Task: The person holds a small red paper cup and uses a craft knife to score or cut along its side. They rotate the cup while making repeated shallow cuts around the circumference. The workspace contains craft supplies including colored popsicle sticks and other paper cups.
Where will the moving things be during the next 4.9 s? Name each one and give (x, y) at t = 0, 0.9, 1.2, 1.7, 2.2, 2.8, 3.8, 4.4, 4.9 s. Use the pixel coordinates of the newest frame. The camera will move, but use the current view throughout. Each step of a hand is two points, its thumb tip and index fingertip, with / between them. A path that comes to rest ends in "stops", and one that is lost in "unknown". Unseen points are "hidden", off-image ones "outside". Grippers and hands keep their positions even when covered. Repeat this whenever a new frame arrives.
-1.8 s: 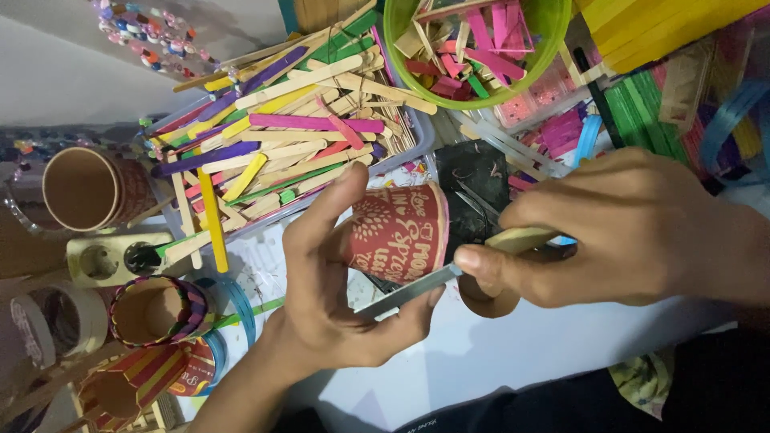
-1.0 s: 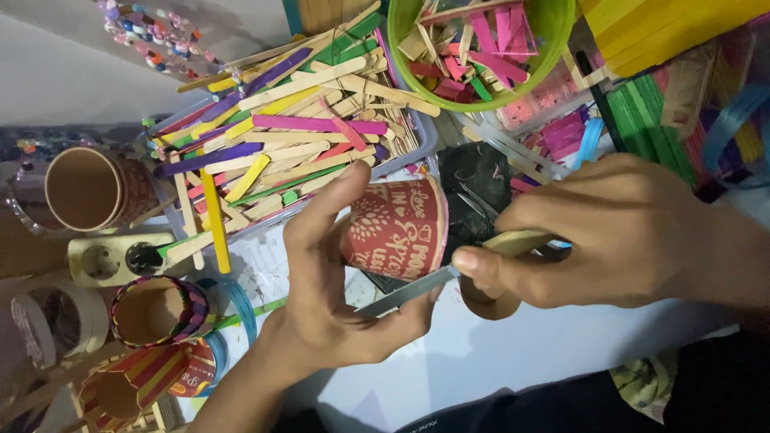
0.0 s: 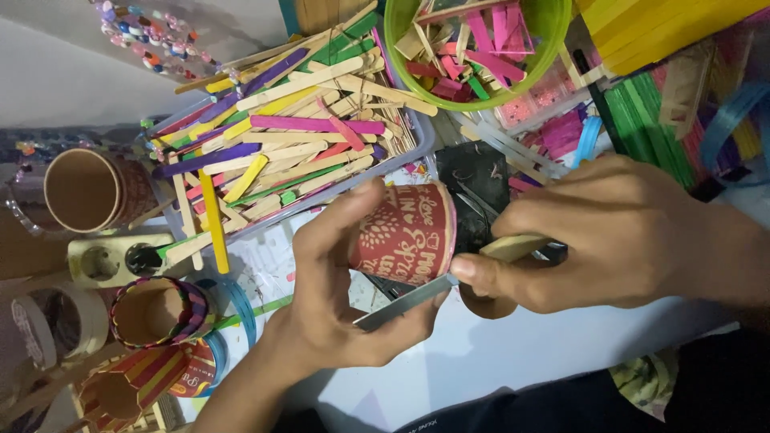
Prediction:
red paper cup with pink stick cover: (404, 232) (387, 221) (390, 224) (396, 221) (390, 222) (383, 236) (388, 228) (390, 213) (389, 212)
craft knife with pale yellow handle: (496, 253) (502, 236) (504, 236) (510, 221) (492, 243) (543, 162) (497, 248) (523, 209) (494, 244)
left hand: (431, 294)/(355, 200) (422, 279)/(329, 188) (430, 280)/(332, 196) (436, 295)/(348, 181) (428, 284)/(342, 185) (414, 294)/(331, 200) (436, 276)/(228, 207) (436, 282)/(228, 177) (438, 278)/(225, 162)
right hand: (477, 275)/(456, 264) (487, 268)/(505, 236) (481, 261)/(497, 243) (494, 247)/(472, 234) (480, 249)/(455, 251) (504, 174)/(533, 189) (469, 267)/(523, 246) (499, 224)/(478, 216) (483, 245)/(458, 253)

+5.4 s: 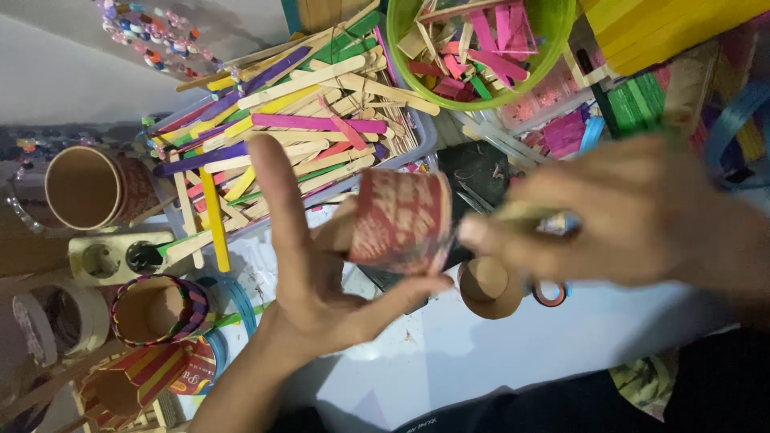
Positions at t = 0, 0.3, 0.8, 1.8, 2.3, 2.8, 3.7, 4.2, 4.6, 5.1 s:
red paper cup with pink stick cover: (401, 221) (384, 207) (397, 213) (387, 218) (375, 211) (394, 220) (380, 217) (380, 213) (372, 217) (379, 220)
craft knife with pale yellow handle: (508, 216) (528, 216) (496, 243) (495, 243) (531, 213) (492, 250) (499, 236) (496, 230) (508, 225) (488, 246)
left hand: (443, 279)/(253, 165) (428, 280)/(242, 151) (439, 278)/(264, 142) (435, 284)/(267, 144) (426, 278)/(265, 141) (440, 286)/(268, 138) (435, 297)/(270, 131) (426, 277)/(293, 135) (426, 289)/(298, 142) (434, 291)/(291, 145)
right hand: (484, 252)/(511, 221) (514, 245)/(521, 216) (470, 267)/(523, 240) (492, 243)/(461, 257) (508, 241)/(525, 225) (473, 273)/(510, 244) (483, 250)/(465, 241) (468, 254)/(525, 228) (504, 238)/(472, 237) (475, 262)/(453, 258)

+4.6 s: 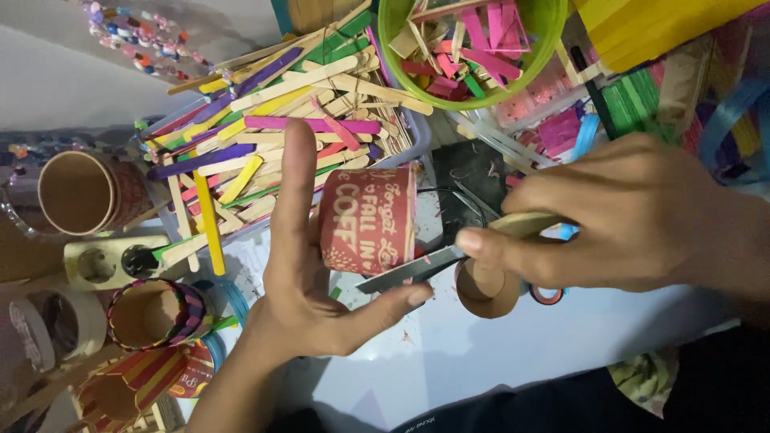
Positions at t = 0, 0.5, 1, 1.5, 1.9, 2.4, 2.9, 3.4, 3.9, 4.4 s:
red paper cup with pink stick cover: (369, 220) (376, 223) (375, 229) (383, 219) (374, 218) (383, 212) (389, 212) stops
craft knife with pale yellow handle: (505, 227) (486, 248) (558, 149) (483, 252) (486, 244) (516, 205) (493, 239) (492, 232) (495, 228) (489, 237)
left hand: (423, 292)/(294, 145) (432, 293)/(288, 149) (426, 289)/(299, 144) (432, 292)/(270, 137) (430, 281)/(289, 134) (425, 266)/(193, 177) (427, 276)/(206, 196) (430, 269)/(217, 161) (430, 265)/(223, 147) (427, 272)/(219, 166)
right hand: (501, 240)/(470, 239) (473, 264)/(450, 260) (585, 150)/(526, 174) (469, 269)/(441, 264) (479, 269)/(453, 245) (501, 229)/(478, 211) (475, 250)/(458, 249) (471, 245)/(458, 240) (469, 245)/(511, 220) (469, 265)/(501, 234)

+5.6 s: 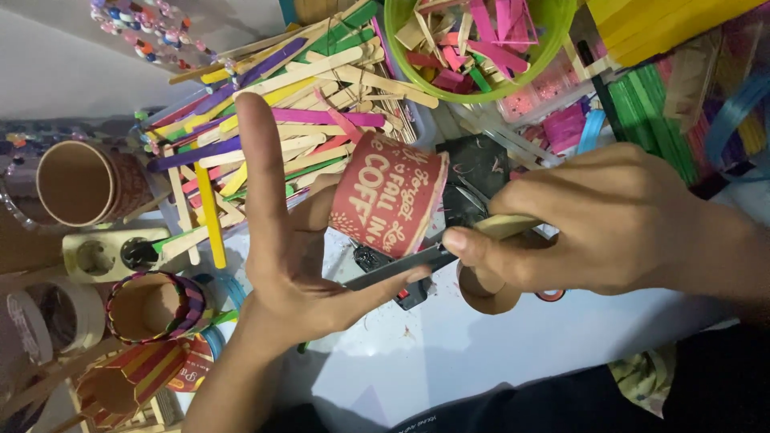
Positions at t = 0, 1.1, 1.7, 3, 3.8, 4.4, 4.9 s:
red paper cup with pink stick cover: (387, 196) (385, 199) (356, 196) (379, 190) (436, 219) (428, 190) (438, 208)
craft knife with pale yellow handle: (490, 229) (487, 228) (542, 163) (500, 214) (523, 179) (505, 190) (532, 146)
left hand: (432, 267)/(247, 132) (427, 268)/(243, 122) (393, 260)/(183, 150) (422, 268)/(252, 109) (416, 239)/(365, 93) (399, 209)/(400, 197) (458, 284)/(411, 160)
right hand: (480, 236)/(451, 237) (483, 232)/(449, 240) (527, 198)/(506, 174) (482, 217)/(457, 222) (480, 213)/(493, 189) (467, 217)/(478, 185) (498, 181)/(489, 183)

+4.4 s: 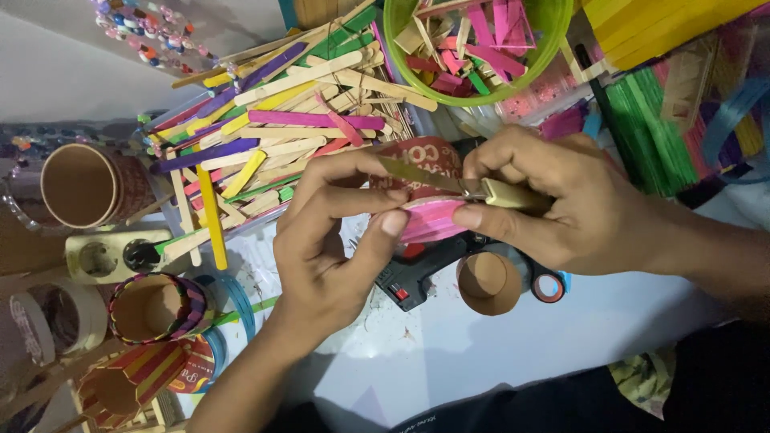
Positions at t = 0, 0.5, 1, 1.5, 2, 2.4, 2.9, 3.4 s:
red paper cup with pink stick cover: (423, 192) (434, 210) (437, 216) (445, 200) (373, 189) (379, 205) (361, 239) (323, 202)
craft knife with pale yellow handle: (496, 192) (520, 150) (524, 152) (586, 126) (586, 185) (525, 180) (519, 188) (519, 188)
left hand: (394, 212)/(396, 199) (454, 286)/(406, 164) (460, 295)/(419, 173) (442, 246)/(417, 200) (398, 246)/(327, 156) (393, 257)/(356, 158) (372, 288)/(359, 184) (290, 246)/(315, 147)
right hand: (463, 219)/(474, 188) (492, 184)/(484, 185) (487, 200)/(473, 188) (538, 161)/(511, 141) (566, 206)/(594, 192) (531, 196)/(548, 173) (447, 270)/(441, 226) (445, 255)/(411, 250)

